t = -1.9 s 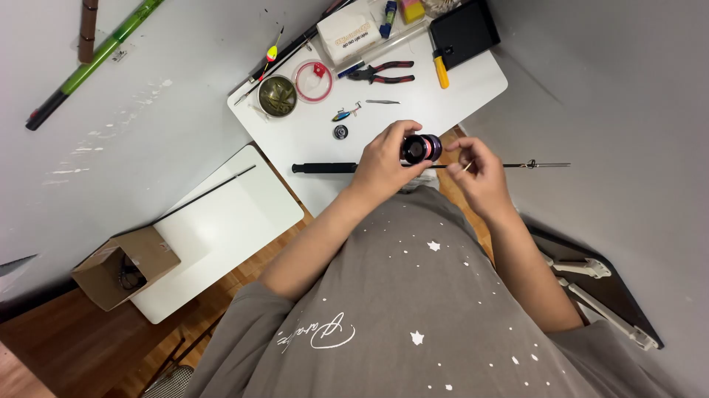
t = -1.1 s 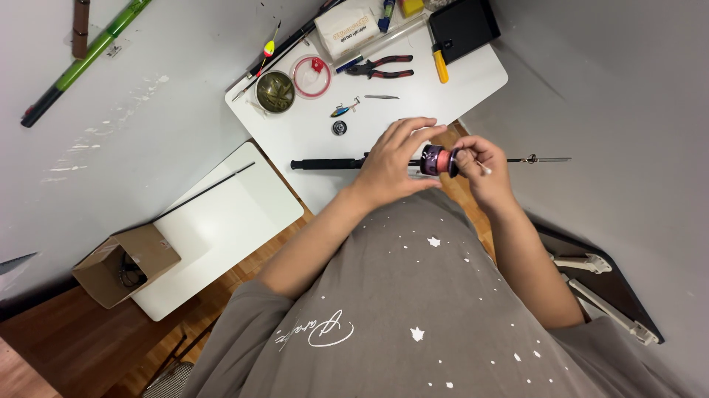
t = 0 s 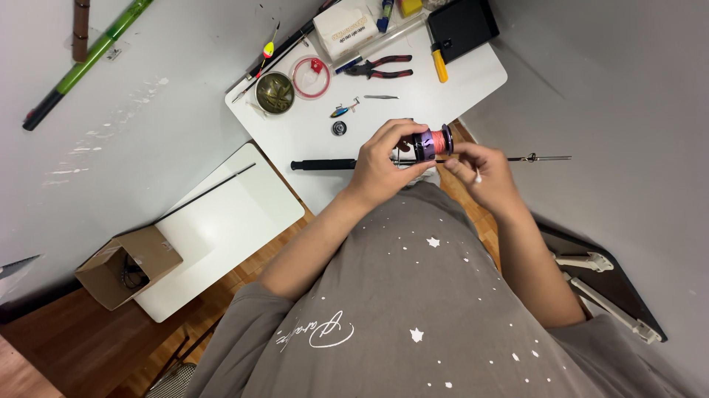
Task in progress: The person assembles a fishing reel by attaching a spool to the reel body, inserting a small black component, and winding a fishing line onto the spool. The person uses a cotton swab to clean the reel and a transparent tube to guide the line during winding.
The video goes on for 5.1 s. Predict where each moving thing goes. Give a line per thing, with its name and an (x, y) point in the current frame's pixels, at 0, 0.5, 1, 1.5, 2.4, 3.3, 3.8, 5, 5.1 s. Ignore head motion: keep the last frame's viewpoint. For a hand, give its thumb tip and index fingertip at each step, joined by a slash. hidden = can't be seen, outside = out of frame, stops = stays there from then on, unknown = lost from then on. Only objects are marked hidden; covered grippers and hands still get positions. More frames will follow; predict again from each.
purple reel spool with pink line: (433, 143) (432, 142) (432, 166) (427, 140) (435, 167) (433, 158) (421, 161) stops
white cotton swab: (477, 175) (470, 175) (483, 169) (469, 178) (466, 168) (461, 163) (441, 168) (436, 172) (436, 173)
left hand: (432, 164)/(423, 129) (432, 166)/(425, 128) (430, 186)/(438, 150) (432, 161)/(420, 125) (426, 179)/(440, 154) (388, 168)/(376, 138) stops
right hand: (445, 161)/(444, 154) (439, 159)/(440, 164) (452, 155)/(453, 155) (442, 162)/(444, 162) (440, 163)/(429, 164) (436, 167)/(432, 149) (419, 175)/(416, 153) (412, 179)/(414, 151) (413, 180)/(415, 151)

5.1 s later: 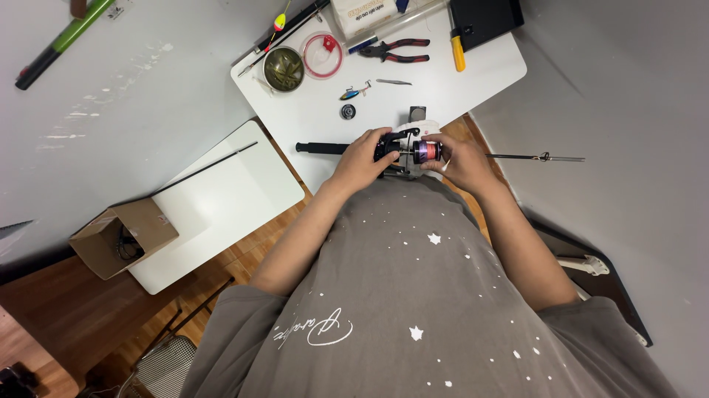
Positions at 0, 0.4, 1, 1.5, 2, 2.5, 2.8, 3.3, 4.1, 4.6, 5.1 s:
purple reel spool with pink line: (428, 151) (424, 153) (421, 151) (423, 152) (422, 155) (426, 151) (427, 151) (429, 152) (455, 152) (448, 155) (444, 157)
white cotton swab: (446, 165) (444, 167) (435, 169) (439, 172) (442, 167) hidden hidden hidden (468, 168) (462, 169) (458, 172)
left hand: (398, 155)/(389, 128) (398, 155)/(389, 129) (397, 154)/(388, 130) (398, 155)/(389, 130) (397, 154)/(388, 129) (398, 154)/(389, 130) (398, 154)/(389, 129) (398, 153)/(389, 129) (398, 154)/(391, 120) (408, 158)/(407, 147) (404, 156)/(404, 146)
right hand: (421, 171)/(426, 140) (418, 170)/(425, 142) (416, 167)/(423, 138) (419, 168)/(425, 140) (416, 168)/(422, 148) (416, 157)/(418, 152) (417, 161)/(422, 148) (420, 166)/(427, 142) (449, 165)/(457, 140) (443, 170)/(448, 144) (440, 173)/(442, 145)

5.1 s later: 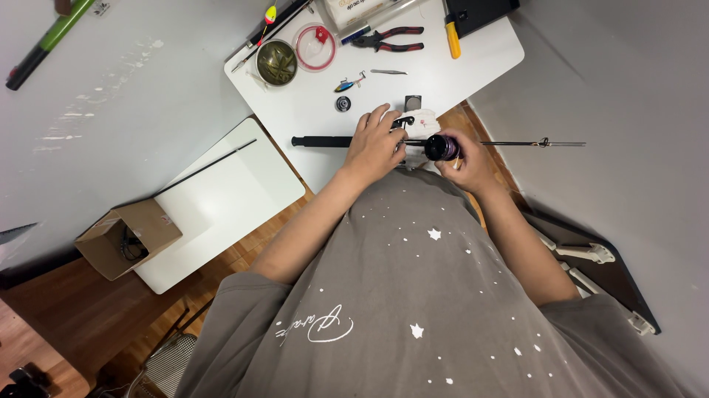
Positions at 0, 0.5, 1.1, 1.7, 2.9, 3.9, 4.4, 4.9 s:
purple reel spool with pink line: (442, 148) (436, 152) (435, 137) (424, 126) (420, 125) (423, 138) (434, 139) (437, 138)
white cotton swab: (456, 163) (453, 166) (468, 160) (462, 163) (464, 158) (467, 142) (461, 145) (459, 143)
left hand: (401, 148)/(400, 137) (420, 170)/(441, 140) (425, 158)/(423, 124) (421, 150)/(407, 119) (416, 146)/(406, 115) (414, 156)/(412, 126) (410, 159)/(411, 126) (393, 141)/(381, 112)
right hand: (438, 164)/(440, 136) (434, 169)/(434, 136) (440, 156)/(442, 131) (429, 156)/(430, 146) (434, 146)/(434, 147) (446, 131)/(439, 142) (441, 138)/(440, 146) (435, 139)/(435, 139)

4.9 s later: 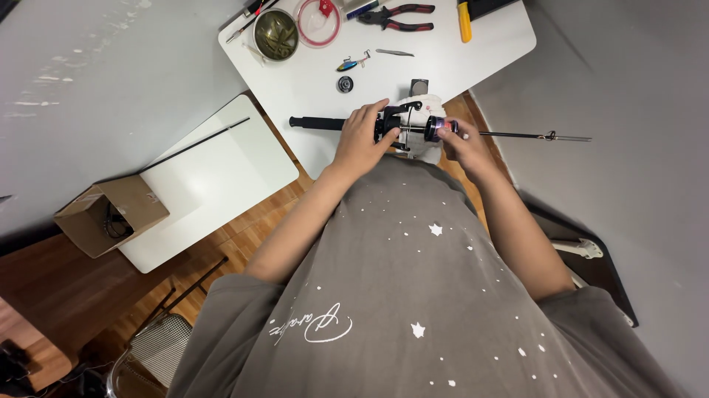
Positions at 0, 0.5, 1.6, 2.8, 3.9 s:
purple reel spool with pink line: (441, 129) (473, 126) (434, 115) (432, 124) (434, 125)
white cotton swab: (464, 135) (497, 137) (476, 151) stops
left hand: (396, 131)/(385, 100) (400, 129)/(396, 100) (436, 136)/(435, 100) (437, 143)/(426, 110) (432, 144)/(430, 114)
right hand: (439, 130)/(439, 130) (476, 126)/(474, 129) (448, 138)/(438, 147) (453, 137)/(450, 139) (446, 132)/(444, 133)

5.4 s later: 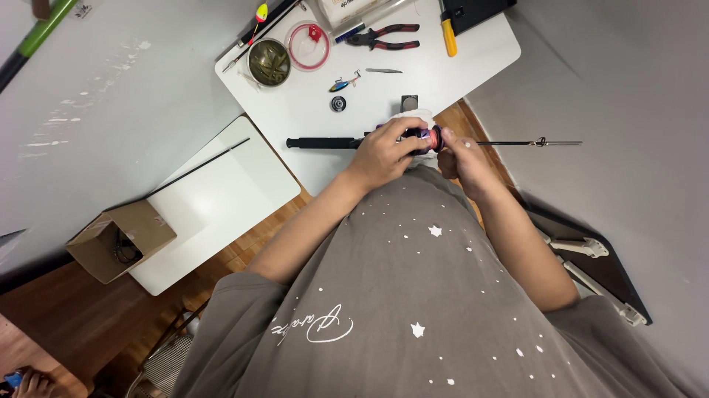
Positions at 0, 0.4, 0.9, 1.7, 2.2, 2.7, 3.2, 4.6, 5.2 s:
purple reel spool with pink line: (425, 139) (426, 145) (438, 135) (425, 142) (418, 142) (413, 143) (407, 143) (405, 140) (400, 142)
white cotton swab: (466, 144) (461, 149) (467, 142) (445, 145) (436, 146) (424, 139) (426, 138) (441, 143) (435, 148)
left hand: (413, 152)/(425, 143) (414, 159)/(425, 147) (418, 161)/(417, 113) (384, 136)/(381, 120) (386, 140)/(383, 121) (386, 142)/(384, 120) (385, 143)/(385, 121) (406, 149)/(398, 127) (400, 157)/(398, 124)
right hand: (448, 129)/(453, 154) (438, 140)/(433, 155) (446, 133)/(448, 146) (420, 146)/(422, 140) (412, 147)/(415, 142) (410, 142)/(410, 150) (409, 131)/(411, 153) (420, 138)/(416, 135) (412, 147)/(416, 143)

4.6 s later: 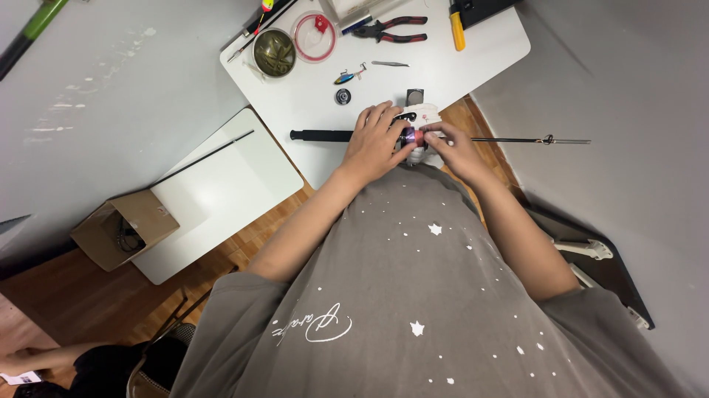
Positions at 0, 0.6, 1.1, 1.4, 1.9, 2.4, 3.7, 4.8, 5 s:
left hand: (413, 146)/(405, 124) (406, 154)/(405, 120) (406, 154)/(405, 127) (406, 149)/(404, 126) (407, 145)/(402, 127) (411, 144)/(406, 124) (421, 145)/(421, 118) (415, 142)/(414, 115) (416, 145)/(414, 117)
right hand: (427, 135)/(423, 132) (419, 144)/(422, 140) (417, 138)/(422, 146) (422, 140)/(426, 135) (420, 153)/(424, 138) (420, 155)/(424, 152) (432, 121)/(435, 121) (427, 131)/(430, 129) (428, 126)/(431, 127)

